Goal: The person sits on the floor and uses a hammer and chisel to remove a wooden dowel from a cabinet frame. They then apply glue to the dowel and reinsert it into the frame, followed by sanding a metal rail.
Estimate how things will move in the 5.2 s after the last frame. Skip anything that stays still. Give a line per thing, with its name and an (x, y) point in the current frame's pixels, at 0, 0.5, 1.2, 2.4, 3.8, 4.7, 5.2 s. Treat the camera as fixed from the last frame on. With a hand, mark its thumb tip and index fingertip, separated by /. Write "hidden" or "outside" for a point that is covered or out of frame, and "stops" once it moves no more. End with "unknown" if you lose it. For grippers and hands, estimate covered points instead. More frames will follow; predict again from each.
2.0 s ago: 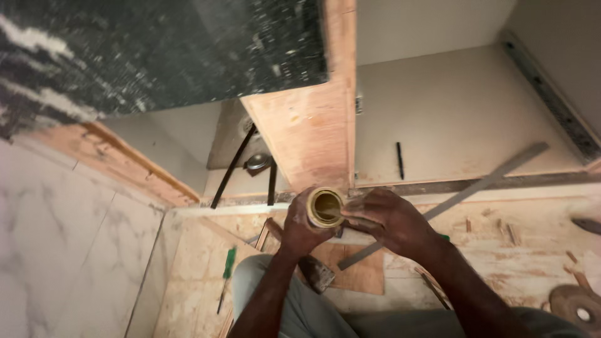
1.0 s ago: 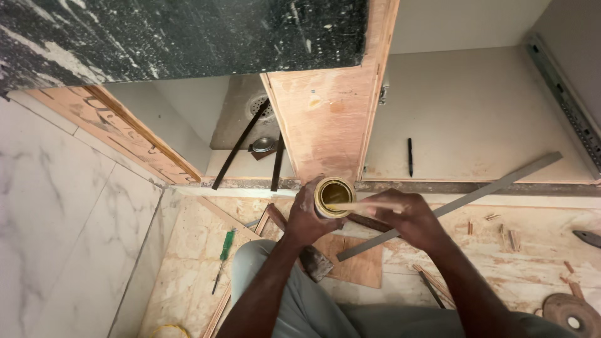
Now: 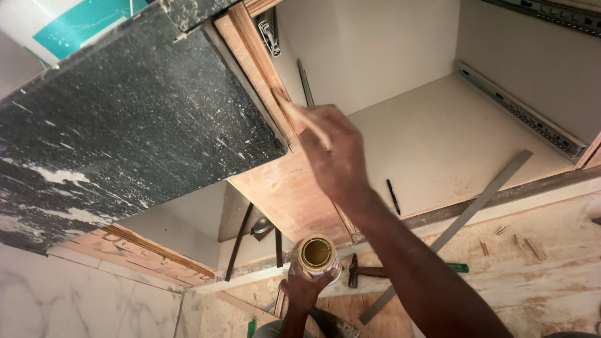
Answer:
short beige glue spreader strip: (306, 123) (305, 125) (314, 154) (281, 41) (329, 161) (338, 159) (342, 175)
right hand: (303, 124)/(295, 110) (305, 131)/(299, 112) (314, 163)/(312, 140) (281, 41)/(283, 48) (329, 167)/(324, 151) (340, 165)/(331, 155) (342, 180)/(338, 165)

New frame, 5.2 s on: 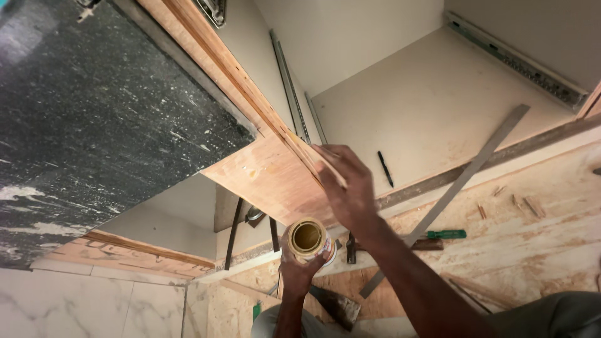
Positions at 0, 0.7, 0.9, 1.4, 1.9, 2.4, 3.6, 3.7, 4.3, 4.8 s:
short beige glue spreader strip: (317, 160) (324, 177) (309, 171) (319, 187) (346, 227) (331, 251) (329, 165) (335, 173) (336, 172) (333, 195)
right hand: (319, 165)/(313, 149) (321, 177)/(312, 163) (304, 173)/(298, 147) (316, 191)/(313, 170) (343, 234)/(332, 218) (349, 254)/(330, 246) (331, 172)/(329, 160) (332, 175)/(323, 163) (337, 176)/(333, 161) (327, 197)/(324, 183)

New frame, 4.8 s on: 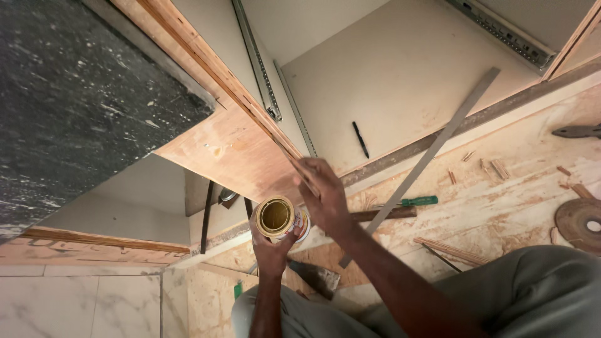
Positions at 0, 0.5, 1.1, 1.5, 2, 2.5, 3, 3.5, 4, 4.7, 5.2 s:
short beige glue spreader strip: (303, 176) (325, 182) (315, 190) (309, 181) (278, 143) (288, 147) (286, 157) (307, 172) (322, 172) (306, 138) (306, 154)
right hand: (297, 177)/(293, 163) (317, 183)/(314, 167) (310, 191)/(308, 172) (304, 179)/(300, 161) (272, 145)/(268, 122) (285, 147)/(278, 125) (285, 161)/(276, 144) (310, 180)/(303, 168) (323, 179)/(319, 176) (300, 136)/(302, 128) (304, 160)/(303, 142)

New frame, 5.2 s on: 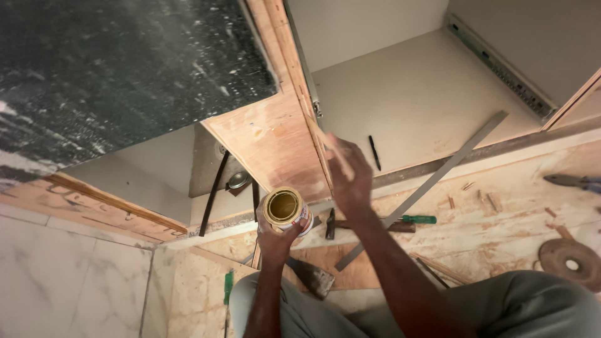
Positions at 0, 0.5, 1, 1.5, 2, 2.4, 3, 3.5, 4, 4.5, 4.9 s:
short beige glue spreader strip: (332, 150) (329, 184) (350, 198) (344, 201) (347, 189) (344, 182) (324, 109) (313, 30) outside outside outside
right hand: (328, 156)/(330, 138) (325, 192)/(329, 174) (349, 203)/(350, 195) (342, 204)/(343, 193) (346, 194)/(349, 195) (343, 187)/(349, 190) (322, 117)/(326, 124) (306, 38)/(308, 46) outside outside outside

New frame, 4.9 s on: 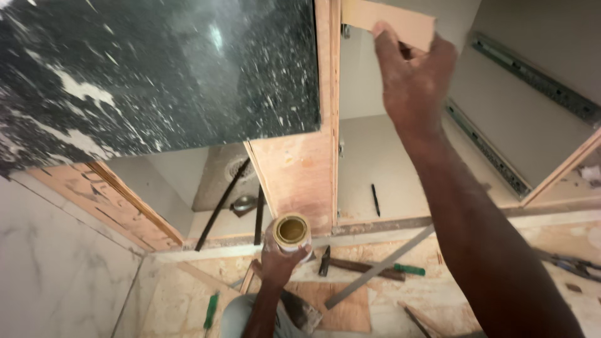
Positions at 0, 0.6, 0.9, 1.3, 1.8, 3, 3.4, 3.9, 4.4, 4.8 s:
open glue tin: (292, 234) (294, 234) (293, 234) (301, 237) (325, 250) (329, 249) (328, 248) (327, 248) (330, 247) (335, 248)
short beige glue spreader strip: (389, 22) (353, 142) (351, 208) (401, 226) (411, 238) (508, 211) (489, 214) (476, 213) (499, 198) (412, 250)
left hand: (309, 248)/(279, 220) (311, 248)/(281, 219) (313, 251)/(280, 221) (316, 254)/(286, 222) (339, 271)/(311, 231) (341, 272)/(315, 230) (339, 273)/(312, 229) (338, 271)/(312, 230) (341, 271)/(314, 229) (345, 271)/(323, 230)
right hand: (380, 32)/(376, 41) (356, 150)/(347, 140) (362, 220)/(348, 201) (405, 230)/(403, 228) (417, 242)/(416, 240) (512, 217)/(513, 208) (489, 216)/(485, 206) (478, 216)/(474, 207) (506, 205)/(502, 199) (419, 255)/(412, 254)

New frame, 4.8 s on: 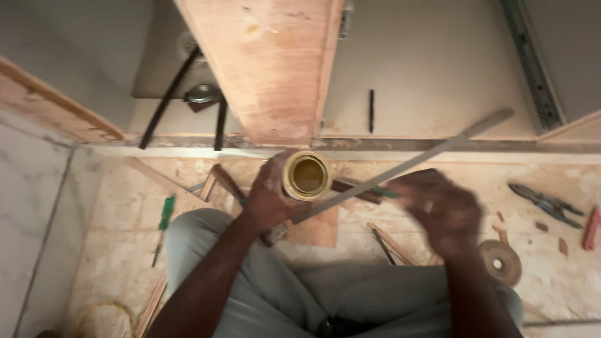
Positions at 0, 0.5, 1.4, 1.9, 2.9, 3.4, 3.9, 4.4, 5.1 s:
open glue tin: (306, 177) (310, 183) (308, 182) (176, 161) (83, 235) stops
short beige glue spreader strip: (402, 196) (337, 197) (346, 184) (380, 162) (542, 170) (565, 203) (555, 197) (438, 187) (417, 191)
long grey edge strip: (404, 166) (404, 166) (404, 166) (404, 166) (404, 166) (410, 176) (390, 186) (309, 244) (336, 276)
left hand: (313, 202)/(296, 152) (318, 209)/(301, 155) (317, 208)/(299, 153) (204, 176)/(186, 155) (127, 215)/(82, 205) (403, 200)/(397, 167) (393, 195)/(390, 178) (280, 299)/(286, 281) (315, 311)/(321, 290)
right hand: (409, 202)/(401, 201) (348, 207)/(330, 194) (349, 190)/(343, 181) (390, 172)/(388, 176) (528, 197)/(529, 203) (580, 207)/(569, 204) (570, 199)/(556, 188) (454, 184)/(431, 174) (428, 188)/(407, 179)

